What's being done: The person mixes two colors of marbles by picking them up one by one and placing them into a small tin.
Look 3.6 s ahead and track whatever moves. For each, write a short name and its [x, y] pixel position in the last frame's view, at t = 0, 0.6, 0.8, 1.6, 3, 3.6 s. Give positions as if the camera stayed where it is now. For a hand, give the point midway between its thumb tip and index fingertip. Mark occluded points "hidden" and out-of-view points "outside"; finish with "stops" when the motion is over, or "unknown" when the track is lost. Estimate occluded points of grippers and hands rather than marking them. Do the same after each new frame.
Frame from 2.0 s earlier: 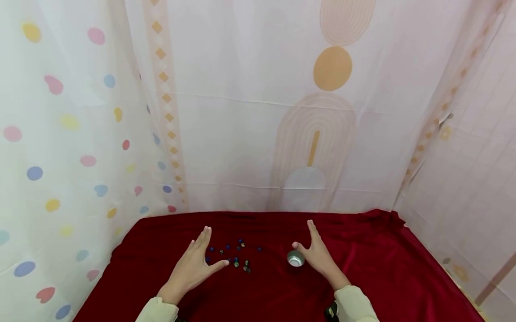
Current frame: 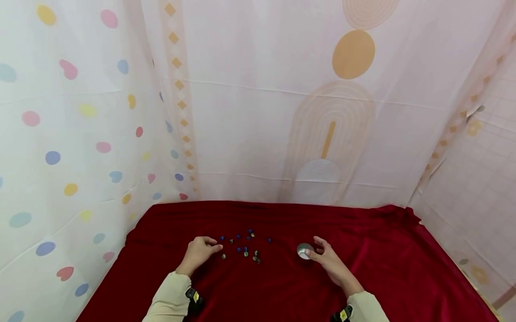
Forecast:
blue marble: hidden [219, 248] [219, 247] [219, 242] [279, 234] [297, 241]
left hand: [208, 244] [207, 247] [207, 248] [209, 243] [268, 235] [285, 242]
right hand: [297, 242] [294, 249] [294, 251] stops

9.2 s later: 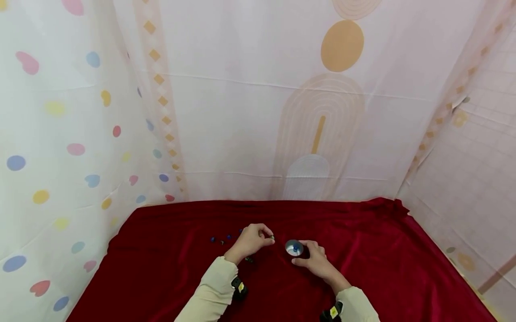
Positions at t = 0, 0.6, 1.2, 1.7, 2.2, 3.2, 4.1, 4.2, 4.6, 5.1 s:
green glass marble: [272, 238] [288, 244] [292, 246] hidden hidden hidden hidden hidden hidden hidden
left hand: [262, 238] [277, 244] [281, 246] [270, 246] [255, 242] [226, 245] [221, 249] stops

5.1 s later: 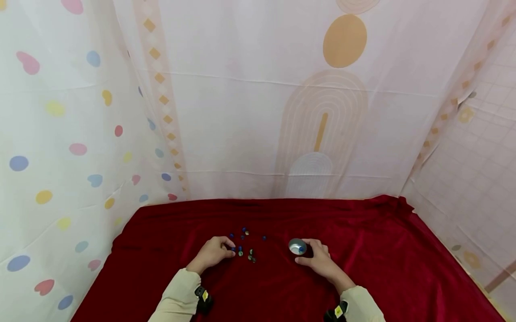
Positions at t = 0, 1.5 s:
blue marble: [234, 250] [244, 232]
left hand: [224, 249] [234, 232]

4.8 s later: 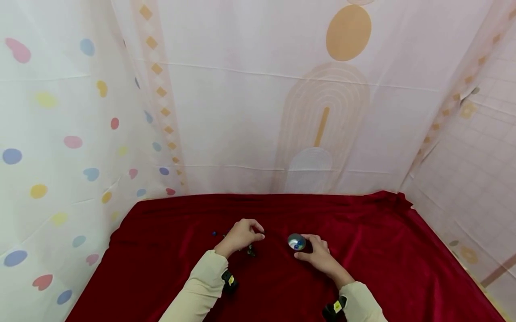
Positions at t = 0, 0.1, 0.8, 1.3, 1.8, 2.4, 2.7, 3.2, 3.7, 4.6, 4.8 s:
green glass marble: hidden hidden [240, 248] [240, 248] [240, 248] [240, 247] [241, 248] [247, 242] [256, 240] [278, 236] [280, 236]
left hand: [252, 234] [248, 234] [230, 240] [228, 247] [229, 248] [229, 248] [229, 248] [237, 242] [246, 240] [267, 237] [269, 237]

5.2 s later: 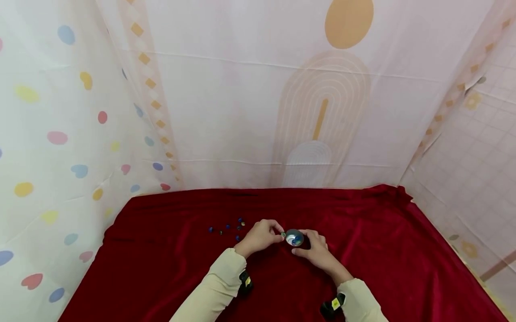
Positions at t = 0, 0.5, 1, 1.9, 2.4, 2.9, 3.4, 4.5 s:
left hand: [272, 234] [276, 237] [278, 236] [249, 230] [235, 228] [225, 230] [225, 233] [229, 237]

